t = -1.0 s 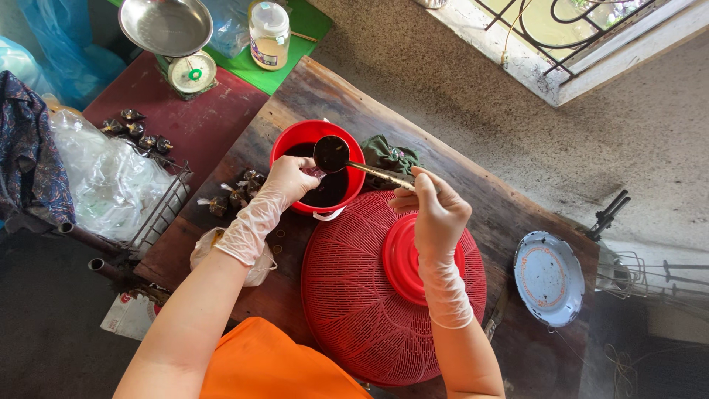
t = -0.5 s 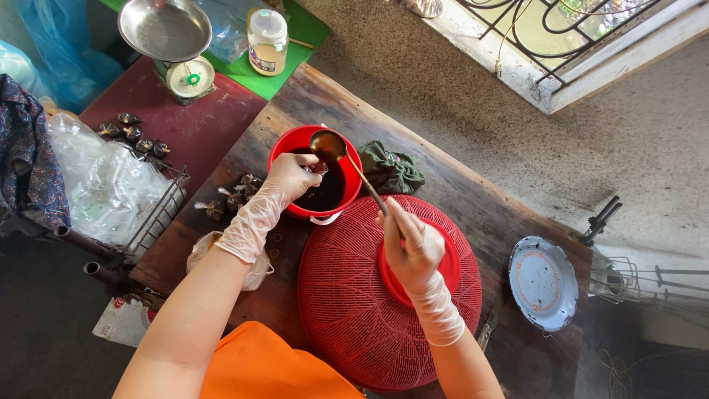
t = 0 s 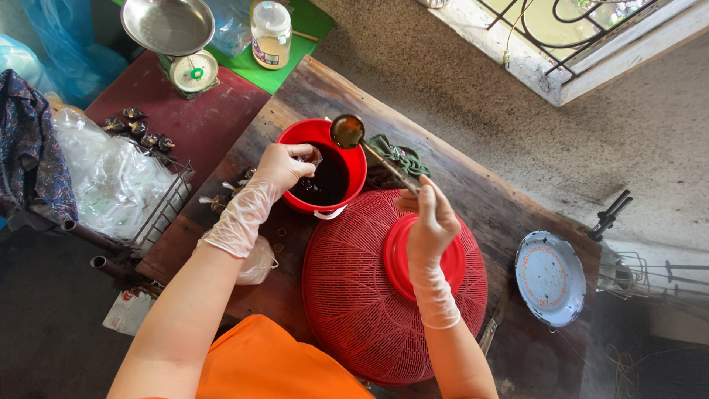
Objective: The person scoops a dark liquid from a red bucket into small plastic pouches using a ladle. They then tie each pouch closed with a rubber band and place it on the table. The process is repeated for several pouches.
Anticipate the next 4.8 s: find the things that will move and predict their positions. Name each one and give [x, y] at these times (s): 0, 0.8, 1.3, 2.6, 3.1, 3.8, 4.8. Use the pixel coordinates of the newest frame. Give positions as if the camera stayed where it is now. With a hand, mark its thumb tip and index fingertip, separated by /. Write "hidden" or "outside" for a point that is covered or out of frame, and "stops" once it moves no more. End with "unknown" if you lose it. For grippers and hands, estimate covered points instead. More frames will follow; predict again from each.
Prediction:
metal ladle: [374, 153] [337, 177] [364, 166] stops
small clear plastic pouch: [312, 158] [302, 157] [319, 167] [321, 171] [325, 171] [319, 186] [315, 187]
left hand: [313, 169]/[319, 157] [303, 170]/[309, 152] [320, 177]/[322, 160] [319, 170]/[318, 159] [318, 168]/[316, 163] [303, 168]/[298, 166] [303, 178]/[302, 170]
right hand: [424, 193]/[421, 181] [350, 193]/[352, 183] [328, 175]/[320, 174] [335, 172]/[335, 167] [333, 174]/[333, 171] [335, 178]/[335, 175] [331, 179]/[328, 173]

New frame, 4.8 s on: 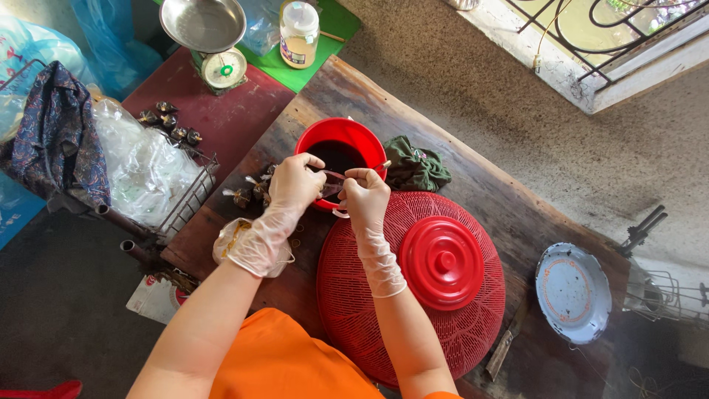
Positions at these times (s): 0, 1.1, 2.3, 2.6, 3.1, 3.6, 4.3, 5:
small clear plastic pouch: [332, 185] [350, 185] [369, 192] [372, 180] [408, 157] [412, 147] [392, 149] [356, 167]
dark green cloth: [417, 165] [417, 165] [417, 165] [417, 165] [424, 174] [419, 127] [409, 146] [409, 146]
left hand: [321, 176]/[320, 168] [349, 177]/[348, 168] [377, 188]/[370, 179] [372, 181]/[372, 176] [406, 159]/[407, 155] [422, 144]/[423, 140] [393, 141]/[390, 135] [366, 153]/[363, 144]
right hand: [348, 178]/[346, 172] [360, 179]/[360, 169] [377, 177]/[376, 172] [429, 164]/[436, 149] [402, 192]/[399, 175] [412, 148]/[411, 134] [416, 147]/[418, 143] [370, 157]/[369, 149]

